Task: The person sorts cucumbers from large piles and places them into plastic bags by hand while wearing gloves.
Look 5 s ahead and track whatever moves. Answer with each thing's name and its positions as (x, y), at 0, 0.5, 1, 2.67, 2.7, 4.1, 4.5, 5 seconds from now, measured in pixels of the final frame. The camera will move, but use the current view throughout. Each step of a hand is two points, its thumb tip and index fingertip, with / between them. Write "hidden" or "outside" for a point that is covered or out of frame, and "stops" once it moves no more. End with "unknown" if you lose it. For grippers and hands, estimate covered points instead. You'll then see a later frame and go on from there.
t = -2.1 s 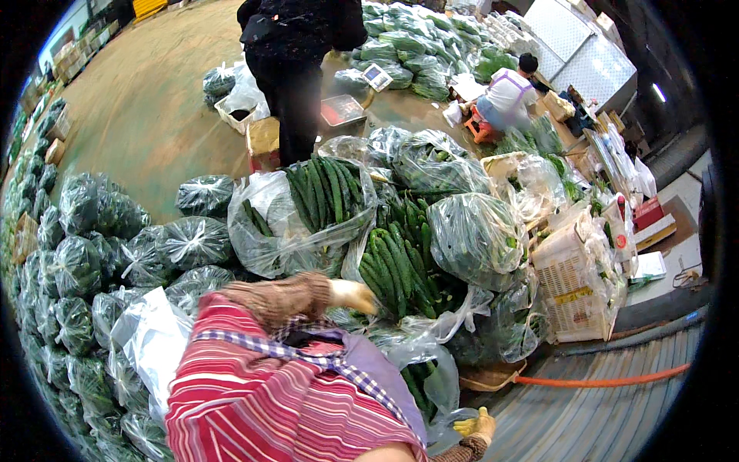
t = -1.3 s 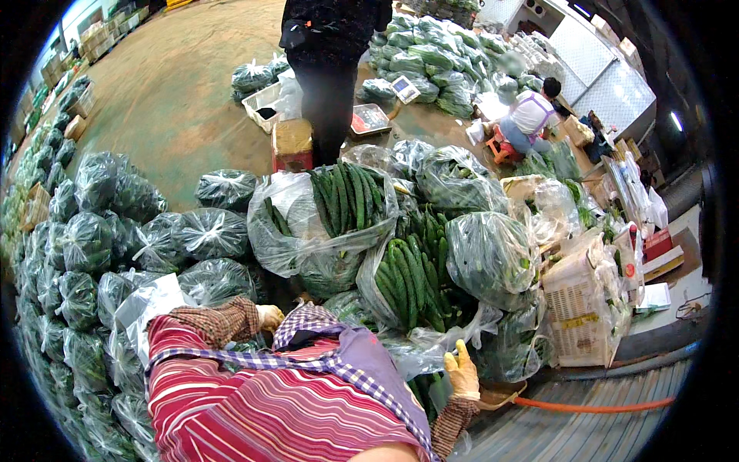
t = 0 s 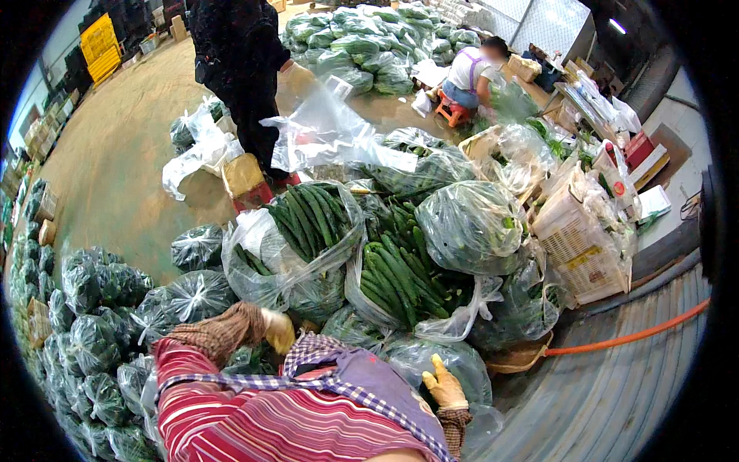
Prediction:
clear plastic bag: (329, 133) (329, 133) (329, 146) (430, 327) (430, 326) (435, 319) (437, 320) (437, 343)
left hand: (291, 341)/(293, 340) (331, 170)/(303, 164) (351, 158)/(353, 165) (448, 337)/(434, 351) (448, 337)/(434, 351) (446, 374)/(451, 354) (439, 363)/(449, 342) (428, 323)/(436, 316)
right hand: (422, 376)/(436, 356) (435, 360)/(443, 353) (417, 347)/(428, 333) (415, 361)/(417, 359) (415, 361)/(417, 359) (442, 362)/(441, 356) (450, 354)/(446, 348) (455, 357)/(453, 353)

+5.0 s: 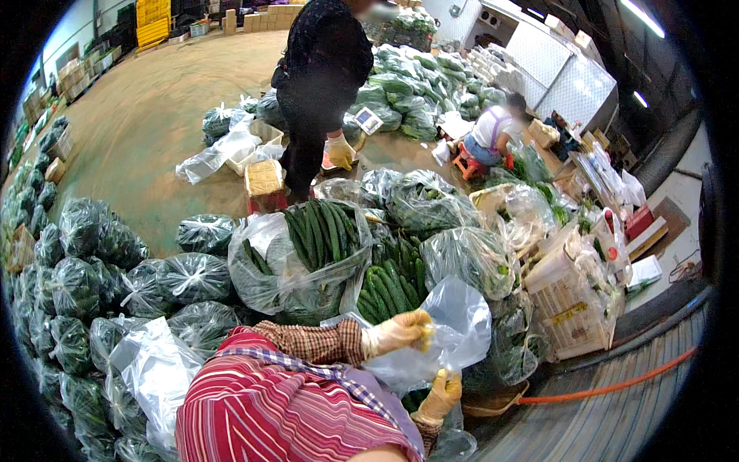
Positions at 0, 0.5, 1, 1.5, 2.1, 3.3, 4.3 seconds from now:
clear plastic bag: (441, 333) (446, 317) (448, 315) (439, 321) (436, 319) (438, 325) (412, 250)
left hand: (426, 332)/(434, 328) (370, 220)/(393, 207) (447, 243)/(456, 245) (414, 301)/(435, 283) (375, 311)/(380, 306) (389, 321)/(404, 304) (359, 172)/(358, 155)
right hand: (443, 372)/(441, 370) (526, 392)/(527, 391) (472, 362)/(518, 347) (492, 363)/(494, 355) (486, 381)/(484, 378) (429, 383)/(431, 380) (498, 295)/(503, 288)

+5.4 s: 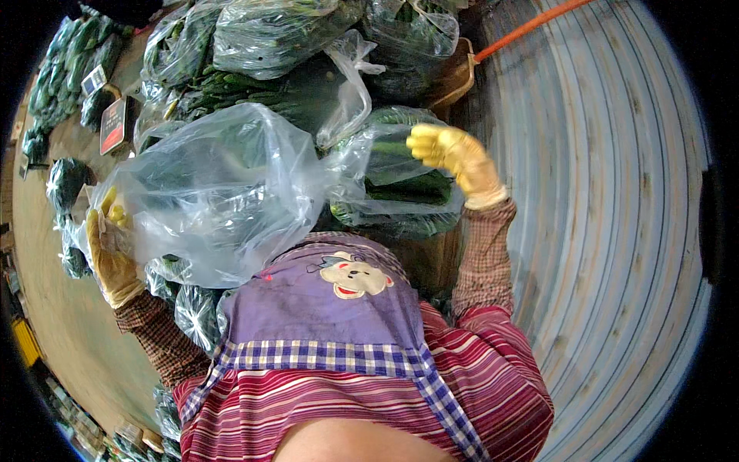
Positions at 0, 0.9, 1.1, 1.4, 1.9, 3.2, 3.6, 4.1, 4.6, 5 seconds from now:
clear plastic bag: (214, 194) (146, 238) (138, 277) (127, 334) (130, 367) (234, 214) (221, 210) (222, 209) (206, 202) (205, 206)
pair of green cucumbers: hidden hidden hidden hidden hidden (214, 108) (214, 108) (208, 107) (244, 69) (336, 180)
left hand: (101, 215)/(111, 195) (82, 308)/(81, 304) (102, 371)/(99, 379) (123, 430)/(118, 431) (118, 292)/(122, 271) (237, 233)/(248, 219) (224, 226)/(236, 212) (224, 228)/(235, 214) (186, 225)/(194, 209) (177, 241)/(183, 223)
right hand: (449, 136)/(429, 131) (448, 160)/(480, 133) (450, 146)/(473, 121) (389, 128)/(396, 100) (358, 145)/(357, 121) (179, 151)/(169, 130) (184, 158)/(159, 127) (178, 139)/(165, 121) (137, 150)/(129, 136) (300, 183)/(288, 175)

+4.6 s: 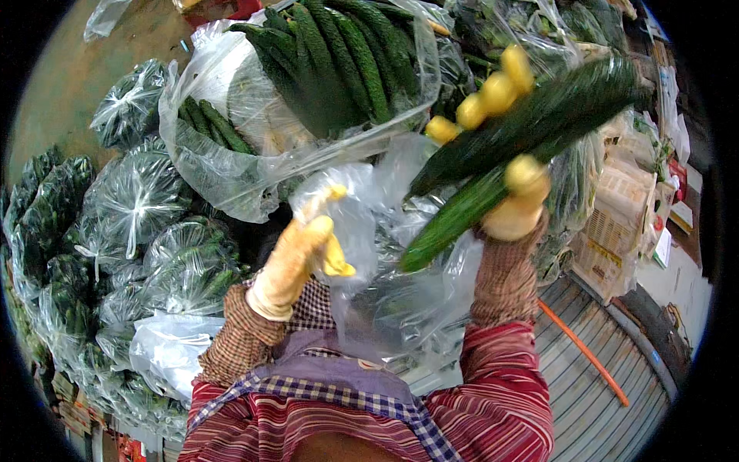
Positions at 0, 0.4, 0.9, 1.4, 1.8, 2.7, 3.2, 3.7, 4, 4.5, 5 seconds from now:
clear plastic bag: (390, 254) (392, 265) (353, 225) (390, 260) (362, 249) (371, 266) (386, 276) (330, 234) (329, 231) (390, 272) (419, 271)
pair of green cucumbers: (508, 150) (383, 237) hidden hidden hidden hidden hidden hidden hidden hidden hidden
green cucumber: (387, 40) (387, 40) (383, 21) (408, 239) hidden hidden hidden hidden hidden hidden hidden
handful of dark green cucumbers: hidden hidden hidden hidden hidden (499, 201) (373, 261) hidden hidden hidden hidden
bright green cucumber: hidden hidden hidden hidden hidden (330, 62) (330, 62) (330, 62) (333, 44) (528, 259) (447, 285)
left hand: (328, 223)/(342, 197) (302, 239)/(319, 202) (372, 255)/(388, 226) (319, 234)/(323, 186) (356, 278)/(361, 222) (326, 242)/(329, 189) (338, 282)/(342, 217) (371, 296)/(387, 244) (358, 290)/(375, 237) (332, 263)/(325, 206) (370, 304)/(361, 255)
right hand: (512, 167)/(491, 69) (403, 262)/(397, 236) (392, 50)/(412, 37) (379, 258)/(365, 232) (377, 123)/(388, 96) (439, 274)/(409, 172) (392, 269)/(382, 241) (345, 107)/(370, 77) (344, 101)/(364, 76) (414, 268)/(403, 223) (447, 214)/(491, 188)

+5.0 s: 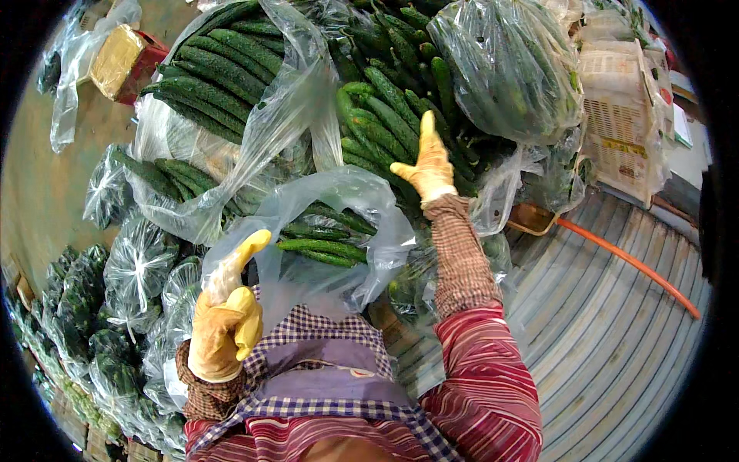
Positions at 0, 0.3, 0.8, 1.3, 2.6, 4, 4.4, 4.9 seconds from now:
clear plastic bag: (321, 240) (318, 242) (299, 271) (328, 258) (271, 288) (278, 291) (294, 275) (334, 259)
bright green cucumber: (323, 247) (324, 246) (316, 291) hidden hidden hidden hidden hidden
pair of green cucumbers: (398, 110) (390, 118) (373, 189) (341, 261) hidden hidden hidden hidden
pair of green cucumbers: hidden hidden hidden (387, 140) (275, 253) (293, 281) hidden hidden
pair of green cucumbers: hidden hidden hidden hidden (381, 181) (392, 185) (306, 273) (331, 260)
pair of green cucumbers: hidden hidden hidden hidden hidden hidden (388, 189) (400, 162)
left hand: (246, 293)/(255, 245) (241, 284)/(251, 236) (201, 266)/(212, 207) (220, 318)/(217, 246) (159, 304)/(165, 244) (183, 313)/(185, 243) (191, 317)/(183, 257) (217, 306)/(215, 251)
right hand: (398, 162)/(432, 113) (397, 158)/(417, 127) (340, 268)/(334, 201) (387, 171)/(421, 124) (313, 271)/(292, 218) (330, 279)/(309, 216) (355, 246)/(346, 230) (413, 188)/(416, 170)

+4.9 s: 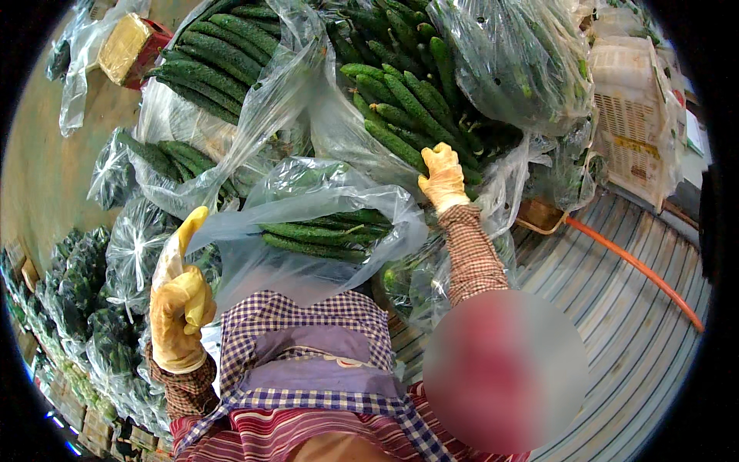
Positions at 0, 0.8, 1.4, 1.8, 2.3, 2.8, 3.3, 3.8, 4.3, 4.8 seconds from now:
clear plastic bag: (318, 237) (327, 225) (316, 235) (313, 237) (297, 253) (273, 258) (316, 246) (320, 233) (305, 253) (302, 241)
pair of green cucumbers: (318, 240) (325, 235) (316, 241) (313, 244) (295, 255) hidden hidden hidden hidden hidden
pair of green cucumbers: (406, 148) (398, 132) (414, 128) (414, 130) (447, 145) (291, 243) (310, 257) (312, 236) (292, 271) hidden
pair of green cucumbers: hidden hidden hidden hidden hidden (424, 165) (424, 165) (392, 153) (490, 161) (307, 247)
left hand: (186, 273)/(199, 222) (210, 269)/(215, 220) (199, 272)/(211, 222) (202, 275)/(215, 223) (196, 278)/(206, 220) (161, 296)/(164, 236) (192, 292)/(209, 232) (210, 280)/(224, 227) (200, 276)/(216, 221) (187, 274)/(192, 216)
right hand: (419, 176)/(423, 157) (406, 156)/(418, 118) (416, 160)/(419, 123) (417, 160)/(424, 128) (433, 174)/(450, 131) (311, 267)/(298, 218) (434, 187)/(442, 161) (403, 175)/(417, 125) (530, 160)/(465, 94) (340, 244)/(334, 206)

